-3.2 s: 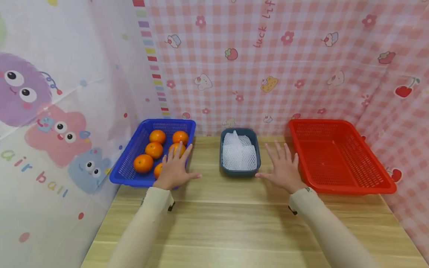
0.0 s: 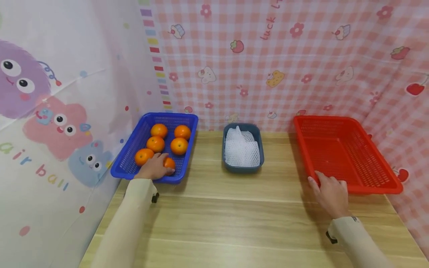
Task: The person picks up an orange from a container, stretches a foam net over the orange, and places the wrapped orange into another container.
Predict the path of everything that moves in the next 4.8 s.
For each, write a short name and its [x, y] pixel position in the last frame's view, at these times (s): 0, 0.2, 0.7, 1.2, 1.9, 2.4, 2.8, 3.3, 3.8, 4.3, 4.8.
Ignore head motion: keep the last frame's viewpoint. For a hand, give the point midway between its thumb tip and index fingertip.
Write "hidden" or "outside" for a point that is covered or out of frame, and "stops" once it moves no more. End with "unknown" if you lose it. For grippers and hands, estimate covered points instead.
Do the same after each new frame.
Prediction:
orange: [167, 165] [167, 166] [168, 166] [171, 154] [202, 151] [219, 169] [219, 175] stops
left hand: [172, 160] [172, 161] [173, 163] [176, 152] [205, 149] [221, 167] [221, 172] [221, 174] [221, 172] [206, 156] [190, 157]

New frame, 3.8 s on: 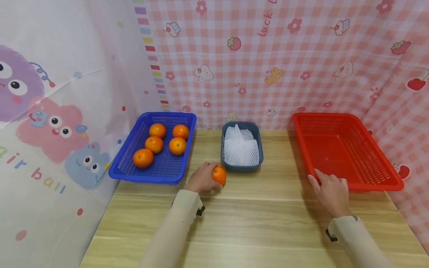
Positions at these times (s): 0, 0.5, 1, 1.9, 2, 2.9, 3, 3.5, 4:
white foam net: [237, 150] [237, 150] [237, 150] [237, 150] [237, 150] [235, 149] [235, 148] [233, 150] [229, 167]
left hand: [220, 172] [205, 156] [188, 157] [188, 157] [188, 157] [188, 157] [188, 157] [194, 150] [217, 155]
right hand: [307, 172] [306, 172] [304, 168] [245, 152] [241, 152] [241, 147] [241, 146] [242, 151] [238, 166]

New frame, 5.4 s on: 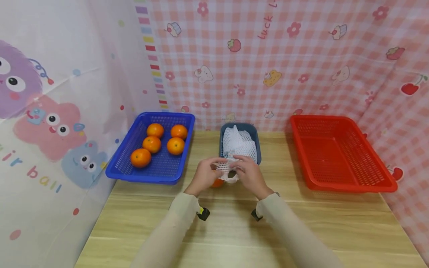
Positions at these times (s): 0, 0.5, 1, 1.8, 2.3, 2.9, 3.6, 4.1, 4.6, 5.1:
orange: [217, 181] [217, 181] [217, 181] [212, 171] [225, 162] [230, 171] [226, 172] [229, 168] [227, 164] [223, 162]
white foam net: [228, 170] [231, 171] [233, 173] [236, 175] [234, 175] [237, 172] [229, 169] [231, 167] [228, 162] [226, 159]
left hand: [224, 165] [227, 164] [215, 162] [213, 164] [221, 158] [228, 165] [226, 166] [222, 161] [223, 158] [219, 155]

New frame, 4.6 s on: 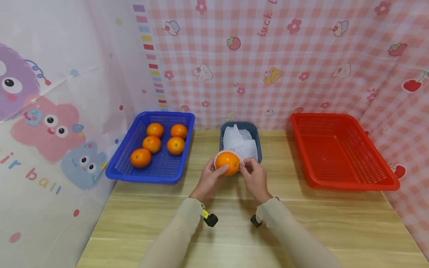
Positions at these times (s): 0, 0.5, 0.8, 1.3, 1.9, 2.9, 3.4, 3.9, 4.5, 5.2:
orange: [227, 164] [224, 162] [226, 164] [224, 162] [226, 160] [226, 161] [230, 169] [234, 171] [246, 170] [289, 154]
white foam net: [229, 162] [226, 159] [226, 159] [225, 158] [226, 158] [226, 161] [228, 170] [233, 171] [244, 170] [287, 154]
left hand: [224, 158] [220, 155] [224, 158] [223, 157] [221, 156] [221, 159] [224, 164] [225, 162] [190, 153] [186, 158]
right hand: [238, 163] [232, 172] [234, 162] [234, 164] [233, 166] [227, 172] [231, 169] [233, 169] [244, 167] [286, 153]

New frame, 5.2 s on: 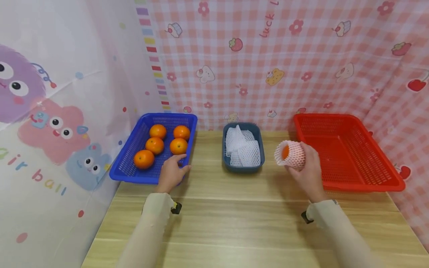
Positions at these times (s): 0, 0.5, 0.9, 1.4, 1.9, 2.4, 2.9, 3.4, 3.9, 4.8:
orange: [292, 154] [330, 157] [326, 166] [324, 169] [323, 170] [330, 172] stops
orange: [144, 159] [144, 159] [144, 159] [144, 159] [144, 159] [144, 159] [144, 159] [145, 156] [148, 160] [176, 146]
white foam net: [290, 154] [327, 156] [324, 165] [322, 167] [321, 168] [329, 169] stops
left hand: [189, 159] [189, 159] [189, 159] [189, 159] [189, 159] [189, 159] [164, 151] [152, 154] [153, 158] [181, 143]
right hand: [289, 154] [324, 158] [320, 168] [319, 169] [318, 168] [310, 163] [305, 168] stops

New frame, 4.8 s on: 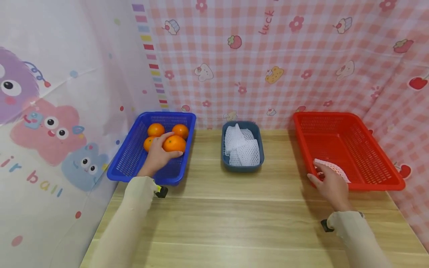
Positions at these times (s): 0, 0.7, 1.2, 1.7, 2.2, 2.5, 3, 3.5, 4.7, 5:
orange: [174, 146] [216, 170] [216, 177] stops
white foam net: [245, 150] [245, 150] [245, 150] [245, 150] [245, 150] [245, 150] [245, 150] [243, 151] [253, 142] [236, 150]
left hand: [179, 142] [219, 167] [219, 173] [219, 173] [197, 154] [187, 159] [187, 160] [187, 160] [189, 153] [211, 148]
right hand: [304, 168] [305, 167] [304, 167] [305, 167] [305, 166] [298, 153] [250, 149] [240, 155] [257, 144] [243, 160]

